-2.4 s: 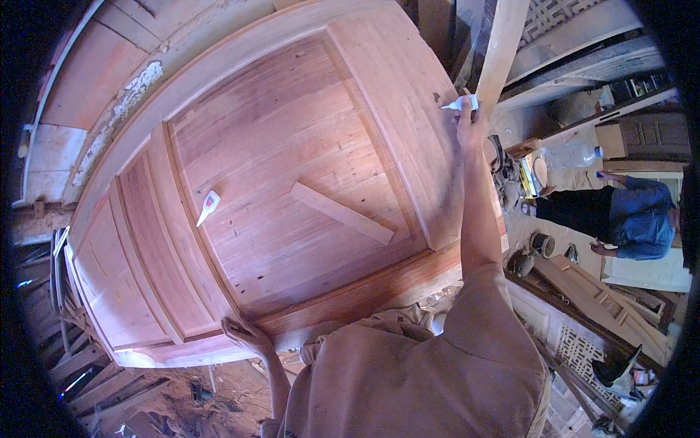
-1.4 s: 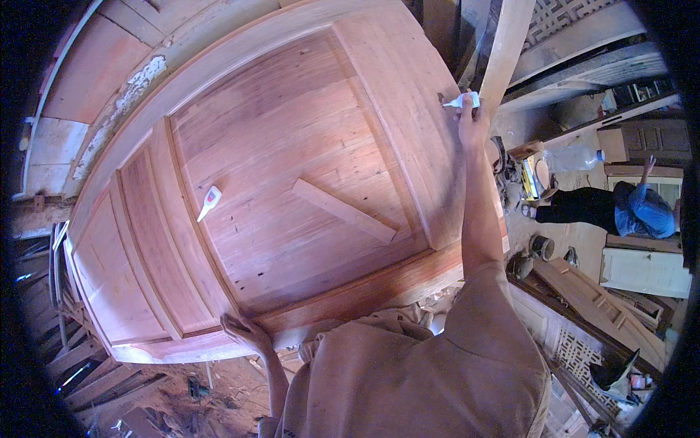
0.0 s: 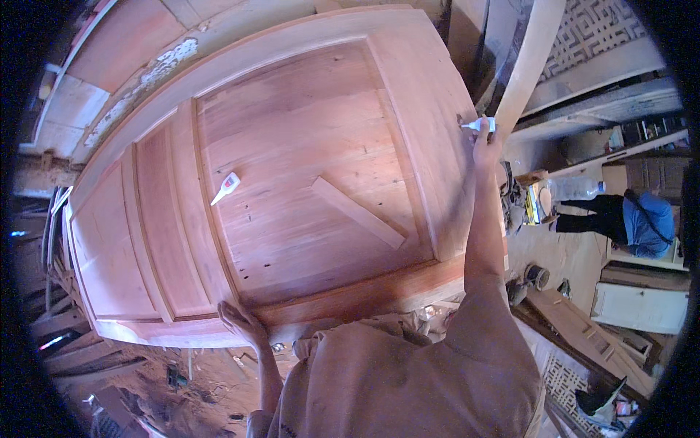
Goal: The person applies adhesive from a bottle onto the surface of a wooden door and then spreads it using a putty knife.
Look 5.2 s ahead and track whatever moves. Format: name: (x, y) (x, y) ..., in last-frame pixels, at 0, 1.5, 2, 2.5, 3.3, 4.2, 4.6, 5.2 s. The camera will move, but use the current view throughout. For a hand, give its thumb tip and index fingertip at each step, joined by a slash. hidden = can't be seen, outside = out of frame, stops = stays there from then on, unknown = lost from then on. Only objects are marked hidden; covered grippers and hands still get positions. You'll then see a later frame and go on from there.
small white glue bottle: (229, 185) (229, 185) (229, 185) (229, 185) (304, 281) (273, 305) (257, 313) (249, 323)
small white conical bottle cap: (217, 198) (217, 198) (217, 198) (217, 198) (287, 279) (308, 231) stops
left hand: (237, 305)/(221, 304) (229, 320)/(216, 311) (234, 313)/(224, 309) (229, 304)/(214, 304) (299, 289)/(307, 274) (273, 313)/(279, 312) (257, 321)/(262, 319) (250, 331)/(254, 326)

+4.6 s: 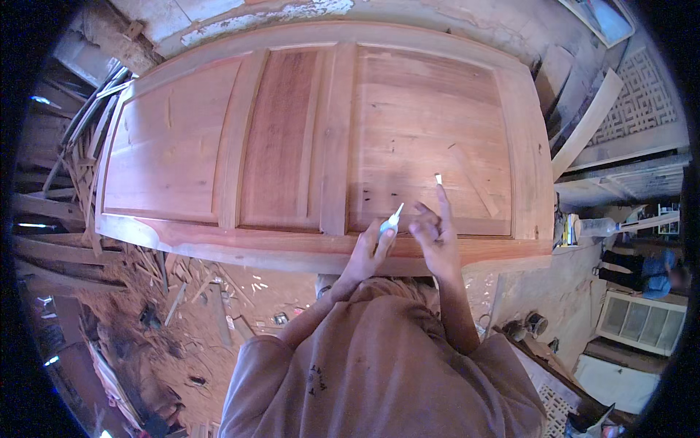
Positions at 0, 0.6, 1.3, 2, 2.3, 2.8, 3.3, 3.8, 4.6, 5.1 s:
small white glue bottle: (390, 224) (378, 233) (373, 240) (367, 240) (362, 239) (340, 223) (360, 233) (436, 303) (417, 296) (408, 293)
putty knife with gray handle: hidden hidden hidden hidden hidden hidden (436, 368) (436, 368) (429, 365) (451, 315)
left hand: (392, 231)/(389, 234) (381, 238)/(378, 239) (376, 246)/(374, 246) (369, 245)/(370, 244) (363, 245)/(366, 242) (339, 229)/(347, 223) (357, 250)/(350, 226) (451, 321)/(452, 302) (346, 320)/(340, 312) (404, 289)/(407, 288)
right hand: (411, 228)/(441, 189) (393, 232)/(423, 193) (405, 228)/(439, 195) (391, 232)/(422, 193) (376, 235)/(406, 189) (352, 220)/(389, 160) (394, 254)/(440, 212) (478, 344)/(494, 327) (415, 366)/(425, 372) (438, 325)/(444, 316)

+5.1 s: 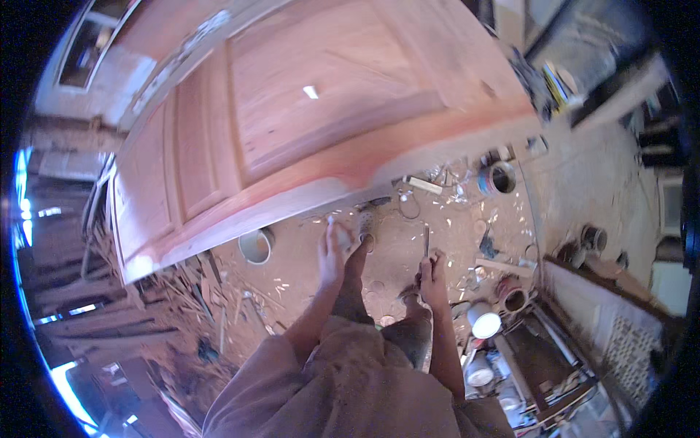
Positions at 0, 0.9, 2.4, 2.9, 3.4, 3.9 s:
small white glue bottle: (340, 233) (343, 215) (350, 129) (466, 22) (461, 4) (458, 5)
putty knife with gray handle: (427, 247) (324, 207) (368, 91) stops
left hand: (330, 230)/(343, 229) (336, 209)/(355, 208) (337, 117)/(339, 115) (320, 143)/(305, 133) (301, 171)/(288, 170) (300, 167)/(289, 168)
right hand: (421, 267)/(427, 253) (337, 239)/(326, 206) (374, 111)/(369, 101) (470, 19)/(464, 22) (456, 1)/(455, 5) (454, 2)/(455, 9)

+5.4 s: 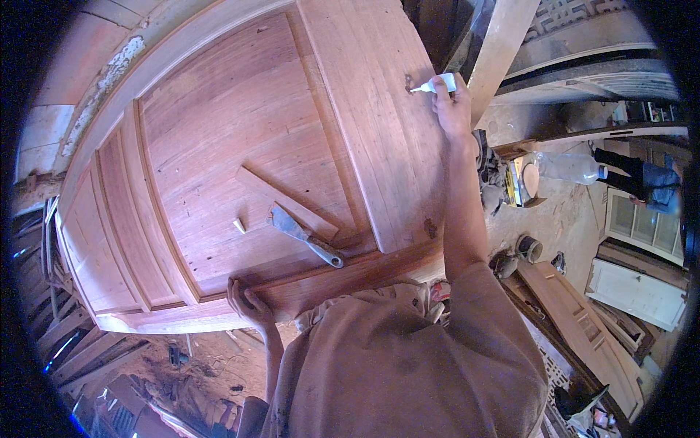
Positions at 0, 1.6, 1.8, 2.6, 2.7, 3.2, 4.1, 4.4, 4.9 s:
small white glue bottle: (440, 84) (430, 66) (431, 66) (425, 58) (429, 56) (428, 50) (429, 49) (424, 47) (424, 52)
right hand: (436, 78)/(433, 84) (425, 60)/(424, 68) (425, 60)/(424, 68) (421, 53)/(420, 61) (423, 51)/(422, 58) (422, 45)/(419, 51) (421, 42)/(419, 49) (418, 41)/(416, 48) (420, 47)/(418, 53)

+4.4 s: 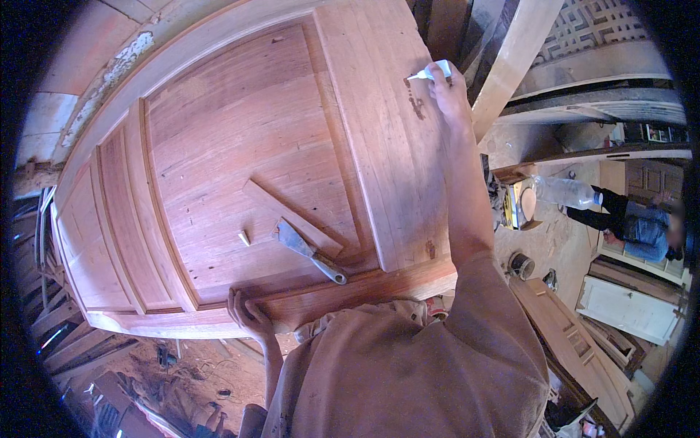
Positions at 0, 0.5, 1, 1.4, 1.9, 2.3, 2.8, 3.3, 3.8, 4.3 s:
small white glue bottle: (435, 71) (435, 76) (438, 80) (438, 80) (440, 84) (440, 86) (443, 88) (443, 88) (445, 92) (446, 94)
right hand: (430, 64)/(428, 71) (431, 71)/(429, 76) (434, 74)/(431, 81) (435, 75)/(431, 80) (436, 78)/(433, 83) (436, 80)/(432, 85) (441, 82)/(437, 87) (439, 81)/(437, 87) (440, 86)/(437, 90) (441, 88)/(439, 92)

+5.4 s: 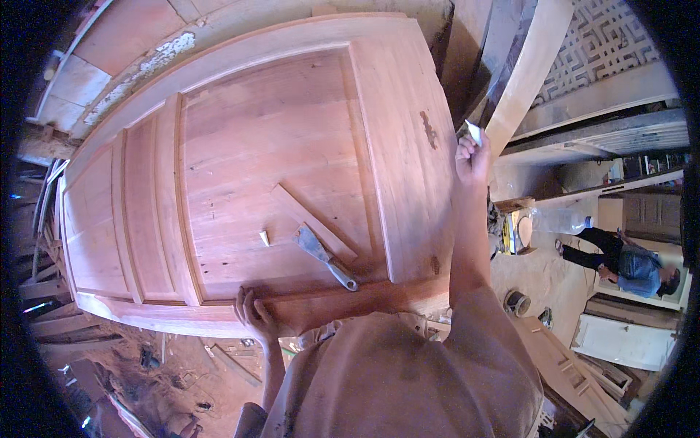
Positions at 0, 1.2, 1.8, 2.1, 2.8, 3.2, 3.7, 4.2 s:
small white glue bottle: (475, 134) (320, 268) (262, 270) (302, 200) (225, 97) (226, 86) (229, 87) (202, 119)
left hand: (256, 301)/(251, 293) (254, 314)/(241, 301) (161, 288)/(150, 280) (162, 287)/(152, 277) (167, 294)/(156, 283) (166, 296)/(156, 286) (166, 297)/(157, 287) (158, 288)/(148, 280)
right hand: (482, 130)/(475, 134) (333, 260)/(313, 265) (273, 267)/(260, 270) (312, 198)/(297, 197) (228, 92)/(225, 97) (223, 80)/(226, 87) (225, 82)/(232, 87) (202, 117)/(202, 119)

